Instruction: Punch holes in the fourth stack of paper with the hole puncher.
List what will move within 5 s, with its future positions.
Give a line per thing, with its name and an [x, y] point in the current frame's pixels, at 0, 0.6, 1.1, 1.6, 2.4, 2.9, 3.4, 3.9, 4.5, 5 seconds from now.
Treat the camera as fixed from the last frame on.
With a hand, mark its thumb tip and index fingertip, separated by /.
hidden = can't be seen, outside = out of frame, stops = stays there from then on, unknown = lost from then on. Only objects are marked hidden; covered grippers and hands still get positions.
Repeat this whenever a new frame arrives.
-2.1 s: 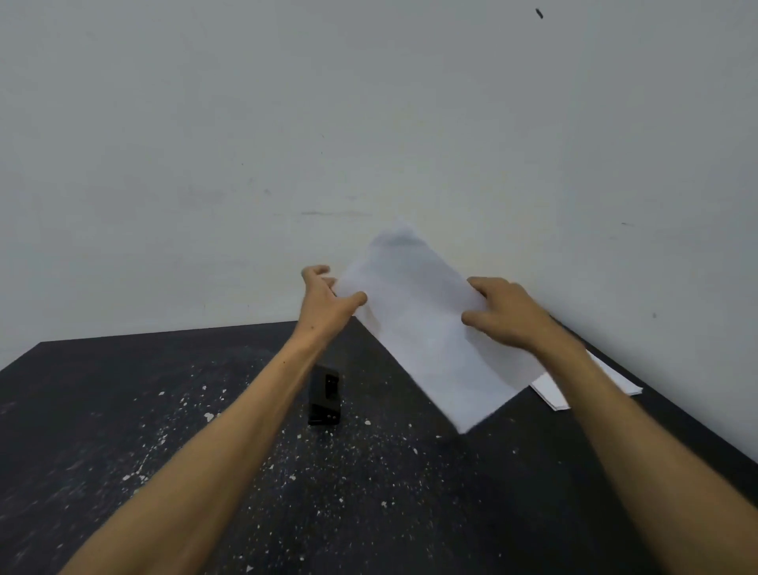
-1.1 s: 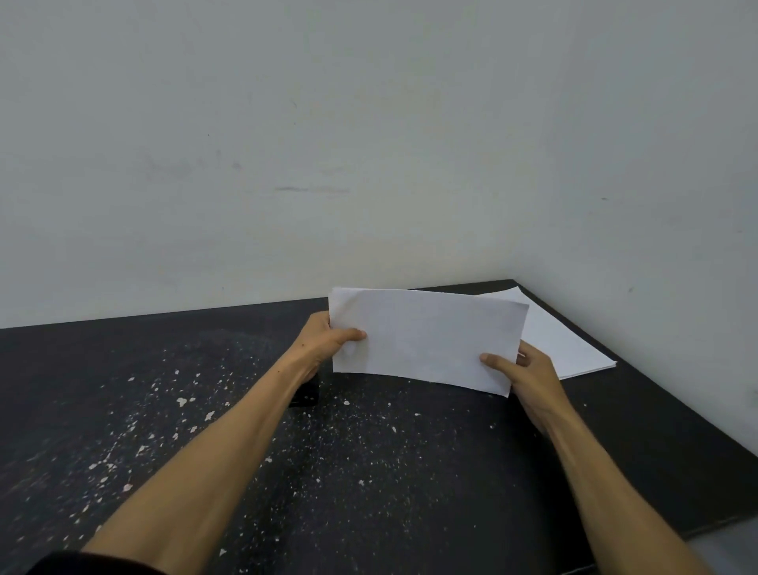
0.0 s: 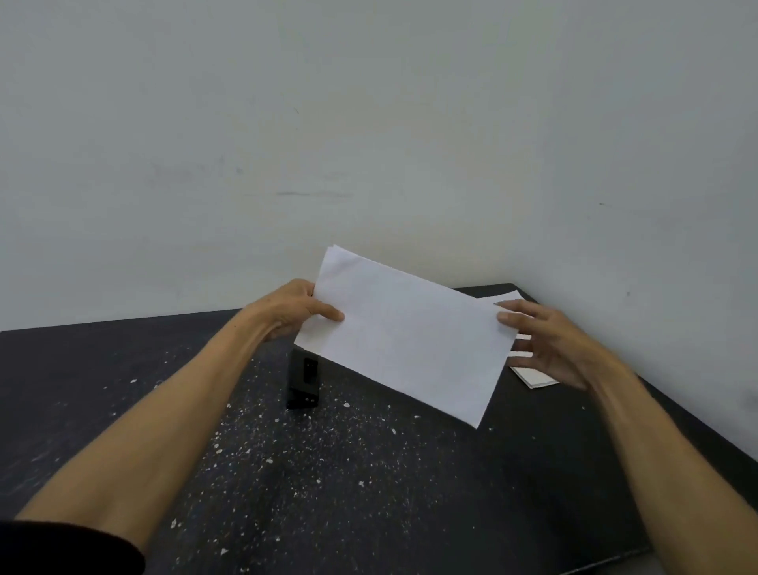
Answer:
thin stack of white paper: [405, 336] [413, 391] [398, 384] [367, 386] [363, 383] [390, 344] [393, 311] [395, 313] [390, 340] [391, 355]
left hand: [341, 321]/[342, 314] [353, 340]/[358, 335] [310, 327]/[299, 342] [306, 345]/[295, 354] [305, 346]/[296, 354] [321, 309]/[318, 313] [345, 342]/[349, 342] [344, 343]/[350, 342] [342, 365]/[350, 356] [322, 359]/[329, 365]
right hand: [495, 321]/[484, 312] [417, 361]/[410, 354] [408, 371]/[406, 365] [380, 374]/[380, 370] [373, 373]/[374, 368] [401, 331]/[401, 320] [407, 329]/[409, 320] [408, 332]/[408, 319] [407, 350]/[405, 337] [410, 363]/[405, 351]

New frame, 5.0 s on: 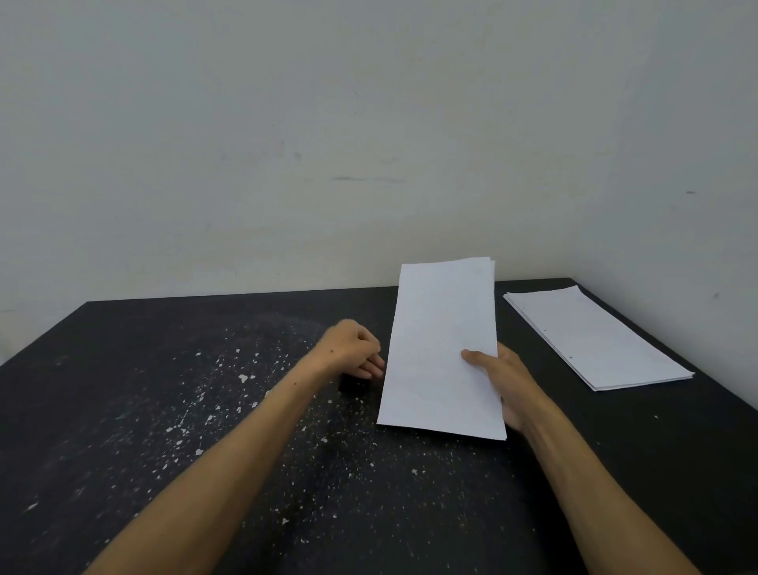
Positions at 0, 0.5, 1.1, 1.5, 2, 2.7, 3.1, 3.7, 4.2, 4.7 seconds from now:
thin stack of white paper: [444, 345] [420, 360] [414, 358] [411, 353] [411, 352] [412, 355] [407, 355] [402, 348] stops
left hand: [375, 345]/[382, 351] [359, 332]/[341, 339] [355, 341]/[340, 343] [355, 341]/[340, 338] [354, 341]/[338, 338] [359, 359]/[363, 335] [358, 356]/[369, 338] [363, 336]/[364, 333] [358, 328]/[353, 340] [356, 329]/[350, 338]
right hand: [464, 355]/[459, 342] [442, 365]/[434, 355] [434, 361]/[428, 354] [431, 358]/[424, 350] [431, 359]/[424, 350] [432, 361]/[425, 352] [427, 358]/[419, 349] [421, 351]/[416, 343] stops

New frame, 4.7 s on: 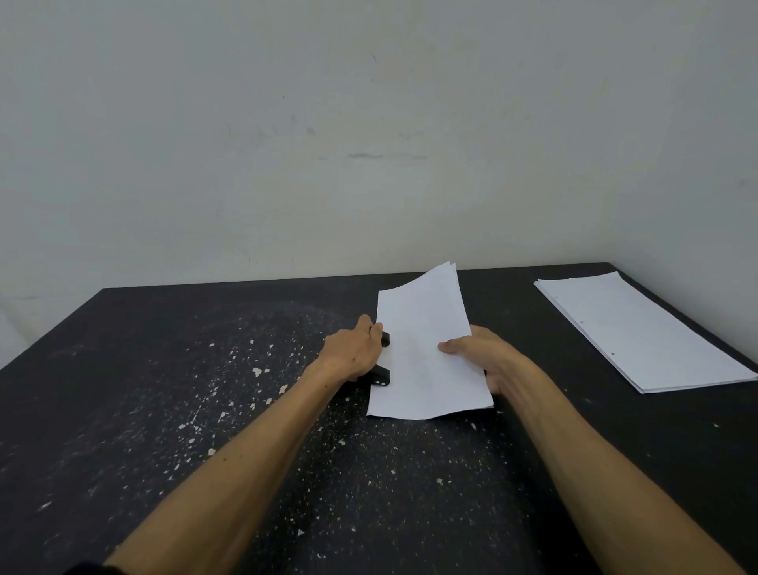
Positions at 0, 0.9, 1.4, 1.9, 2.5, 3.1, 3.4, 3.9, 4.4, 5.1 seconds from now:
left hand: [375, 322]/[368, 331] [402, 338]/[381, 316] [394, 335]/[383, 319] [393, 335]/[384, 322] [388, 332]/[383, 320] [390, 333]/[385, 324] [388, 331]/[385, 324] [383, 331]/[381, 349] [392, 336]/[389, 323] [381, 338]/[386, 316]

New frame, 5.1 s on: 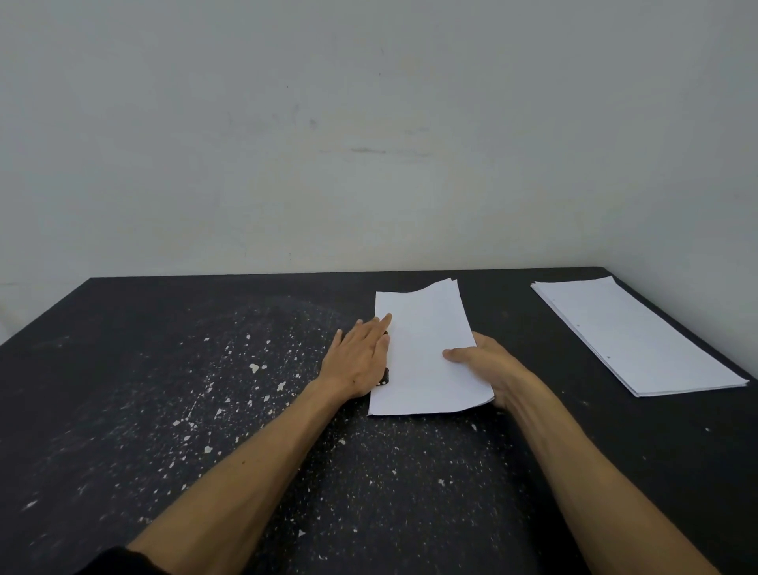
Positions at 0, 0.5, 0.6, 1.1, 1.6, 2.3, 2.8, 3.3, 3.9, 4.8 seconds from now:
thin stack of white paper: [424, 349] [425, 348] [424, 347] [424, 347] [426, 356] [429, 374] [429, 383] [432, 393] stops
left hand: [381, 336]/[386, 314] [383, 332]/[390, 310] [383, 329]/[386, 301] [373, 325]/[359, 357] [370, 330]/[366, 357] [371, 331]/[366, 355] [370, 332]/[366, 355] [367, 331]/[363, 363] [369, 333]/[363, 364] [379, 442]/[368, 442]
right hand: [446, 355]/[441, 341] [446, 355]/[441, 341] [447, 356]/[442, 341] [447, 355]/[442, 342] [449, 364]/[443, 350] [454, 384]/[447, 368] [456, 394]/[448, 377] [459, 403]/[450, 385] [459, 405]/[449, 387] [460, 406]/[452, 394]

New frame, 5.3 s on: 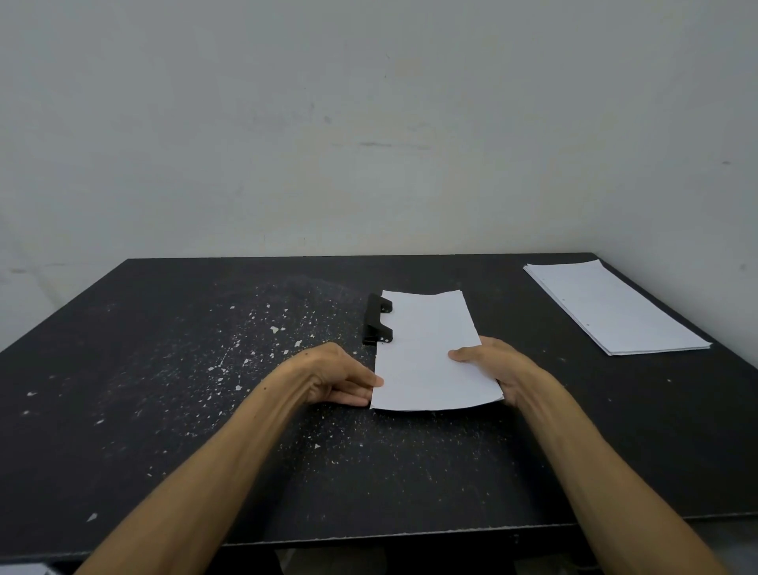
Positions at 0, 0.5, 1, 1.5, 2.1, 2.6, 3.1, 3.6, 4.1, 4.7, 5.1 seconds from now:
left hand: [379, 387]/[377, 386] [378, 389]/[377, 388] [378, 392]/[377, 389] [378, 395]/[379, 388] [380, 389]/[379, 388] [380, 388]/[378, 387] [381, 387]/[379, 387] [370, 310]/[360, 341] [394, 297]/[379, 306] [386, 306]/[382, 301] [387, 306]/[383, 297]

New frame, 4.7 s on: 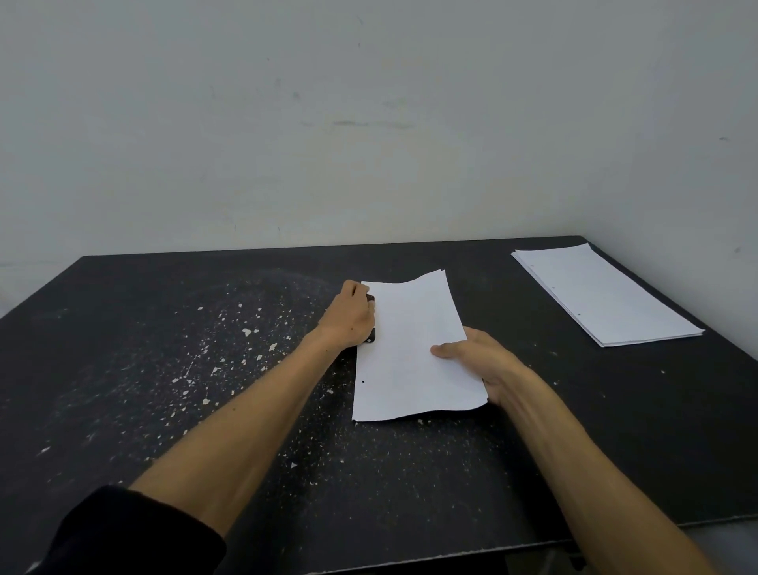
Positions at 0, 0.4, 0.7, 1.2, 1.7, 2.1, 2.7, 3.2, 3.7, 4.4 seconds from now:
thin stack of white paper: [412, 345] [412, 345] [413, 347] [413, 346] [436, 339] [467, 299] [507, 233] [528, 240] [594, 257] [596, 285]
left hand: [368, 302]/[364, 296] [368, 302]/[365, 291] [359, 306]/[359, 287] [371, 299]/[369, 293] [375, 292]/[374, 290] [400, 281]/[394, 287] [442, 251]/[446, 250] [467, 249]/[471, 251] [540, 266]/[541, 267] [558, 286]/[559, 289]
right hand: [436, 353]/[428, 340] [435, 352]/[428, 340] [435, 353]/[427, 340] [436, 353]/[429, 341] [459, 350]/[452, 335] [489, 318]/[487, 298] [525, 262]/[531, 248] [546, 266]/[548, 255] [630, 267]/[622, 263] [632, 284]/[637, 281]

